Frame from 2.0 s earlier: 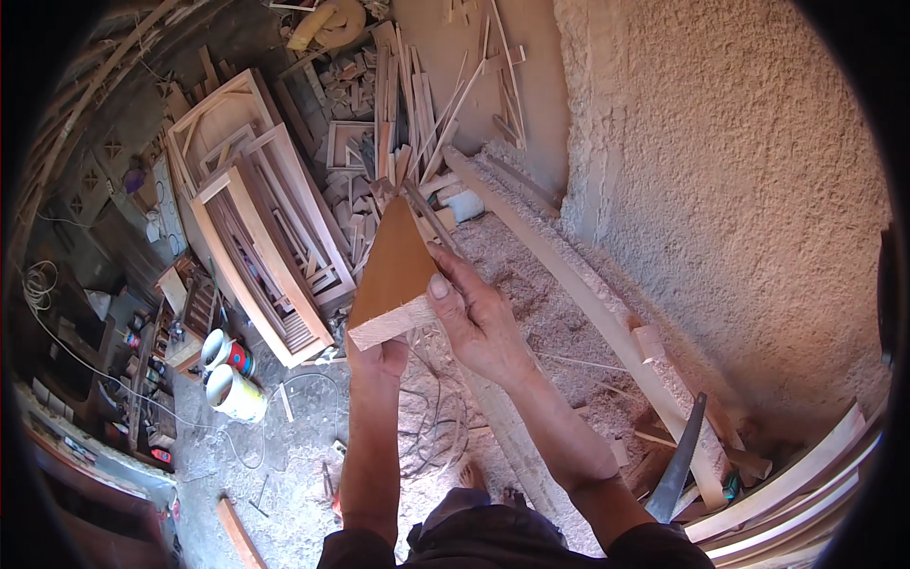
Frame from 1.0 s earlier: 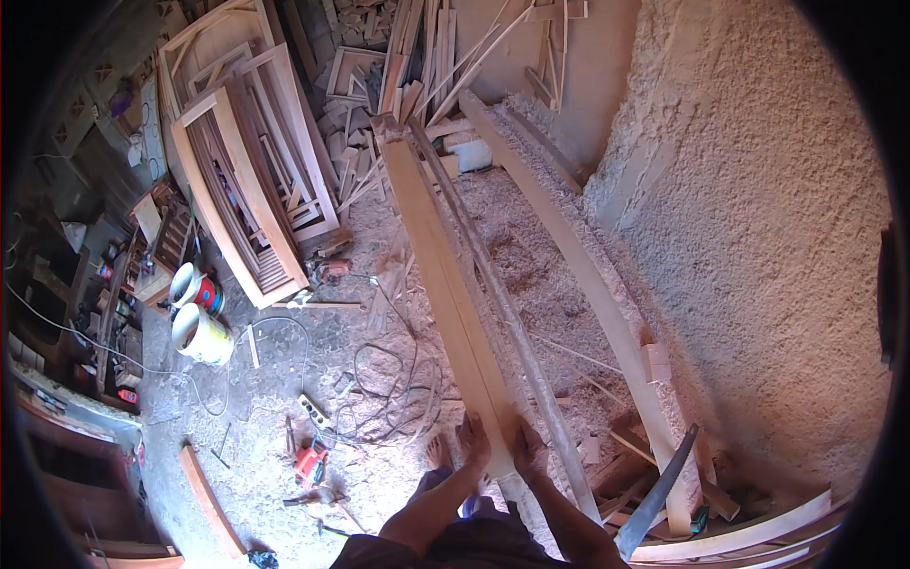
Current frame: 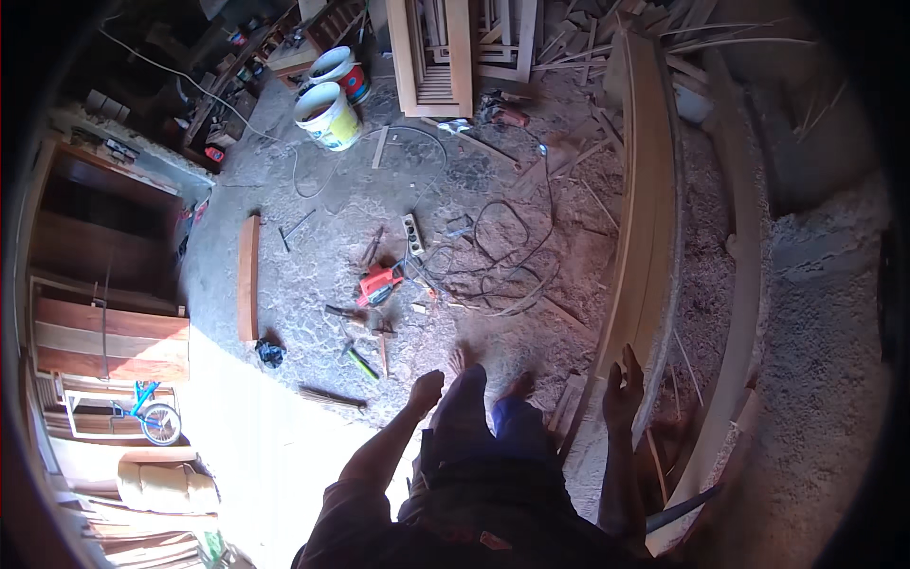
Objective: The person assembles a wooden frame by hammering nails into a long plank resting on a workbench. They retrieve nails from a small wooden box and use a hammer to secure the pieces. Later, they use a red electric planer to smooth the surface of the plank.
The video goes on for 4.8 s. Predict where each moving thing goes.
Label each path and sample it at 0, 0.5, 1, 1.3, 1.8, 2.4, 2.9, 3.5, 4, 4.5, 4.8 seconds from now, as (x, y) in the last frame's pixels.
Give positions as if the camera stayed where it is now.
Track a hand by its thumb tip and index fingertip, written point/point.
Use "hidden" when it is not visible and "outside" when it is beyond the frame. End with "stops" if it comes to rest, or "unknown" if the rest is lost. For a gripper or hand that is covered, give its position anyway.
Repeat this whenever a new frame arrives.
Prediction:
red electric planer: (380, 283) (380, 283) (368, 288) (373, 285) (392, 301) (640, 392) (649, 408) (681, 261) (664, 364) (684, 275) (690, 238)
left hand: (446, 380)/(446, 382) (436, 415)/(437, 404) (395, 370)/(395, 361) (393, 371)/(395, 362) (419, 375)/(423, 365) (511, 381)/(512, 379) (524, 369)/(526, 369) (516, 318)/(514, 322) (515, 320)/(504, 316) (559, 335)/(567, 333) (559, 307)/(541, 282)
right hand: (614, 366)/(626, 347) (448, 349)/(451, 341) (391, 288)/(385, 275) (378, 289)/(379, 281) (394, 294)/(410, 287) (629, 397)/(634, 386) (647, 420)/(636, 413) (683, 252)/(675, 256) (643, 383)/(661, 362) (680, 264)/(676, 265) (694, 213)/(682, 226)

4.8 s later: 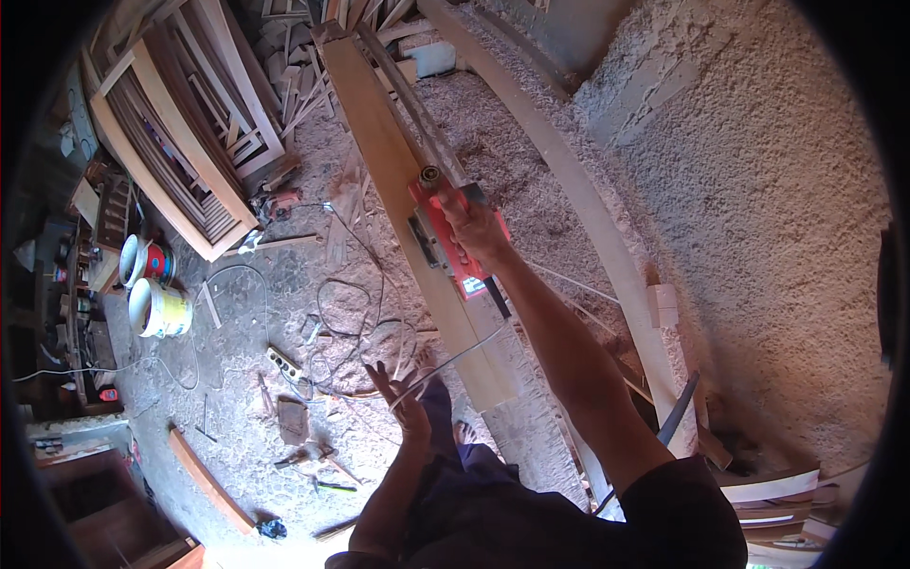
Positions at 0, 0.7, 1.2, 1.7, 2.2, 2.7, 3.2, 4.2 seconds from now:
red electric planer: (452, 232) (447, 240) (456, 267) (438, 226) (411, 167) (494, 338) (392, 122) (513, 381)
left hand: (391, 384)/(369, 367) (483, 413)/(471, 384) (485, 407)/(475, 387) (486, 413)/(479, 397) (489, 415)/(480, 397) (478, 410)/(475, 398) (488, 433)/(489, 421) (485, 425)/(452, 375)
right hand: (440, 201)/(446, 216) (434, 228)/(442, 220) (447, 274)/(448, 251) (422, 221)/(433, 208) (398, 136)/(403, 157) (493, 349)/(503, 328) (373, 92)/(376, 112) (519, 401)/(528, 368)

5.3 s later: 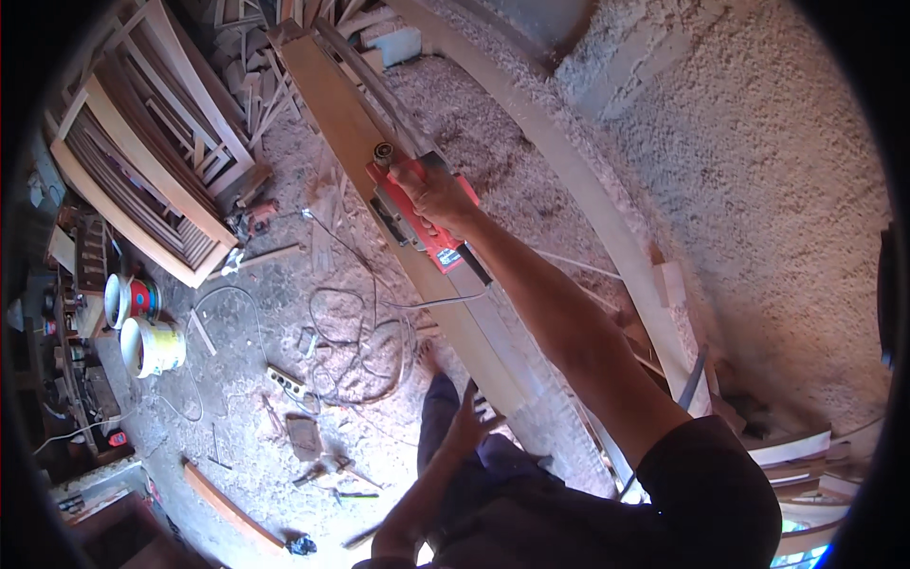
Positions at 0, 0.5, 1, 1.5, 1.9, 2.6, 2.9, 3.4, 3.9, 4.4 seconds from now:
red electric planer: (417, 208) (541, 407) (411, 207) (409, 183) (528, 378) (446, 236) (376, 156) (395, 181) (428, 235) (349, 96)
left hand: (506, 420)/(477, 378) (510, 442)/(471, 387) (508, 415)/(474, 372) (510, 419)/(475, 371) (503, 431)/(468, 374) (485, 362)/(450, 326) (451, 285)/(393, 267) (476, 269)/(411, 271) (483, 324)/(448, 309) (498, 346)/(472, 324)
right hand: (397, 173)/(399, 182) (548, 429)/(555, 384) (390, 196)/(398, 190) (385, 141)/(387, 162) (534, 397)/(537, 366) (429, 244)/(435, 215) (359, 134)/(373, 147) (375, 158)/(389, 167) (422, 238)/(413, 209) (329, 71)/(336, 90)

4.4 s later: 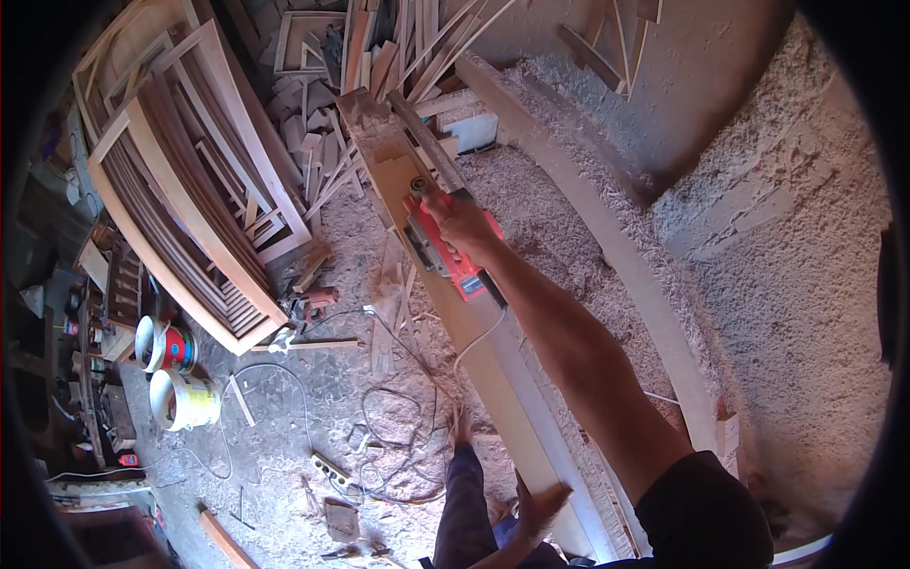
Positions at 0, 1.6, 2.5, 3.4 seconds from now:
red electric planer: (448, 238) (497, 338) (499, 350) (469, 294)
left hand: (569, 491)/(545, 468) (558, 521)/(557, 509) (547, 511)/(541, 487) (558, 527)/(544, 493)
right hand: (427, 203)/(430, 222) (484, 325)/(484, 321) (488, 356)/(493, 330) (456, 259)/(455, 268)

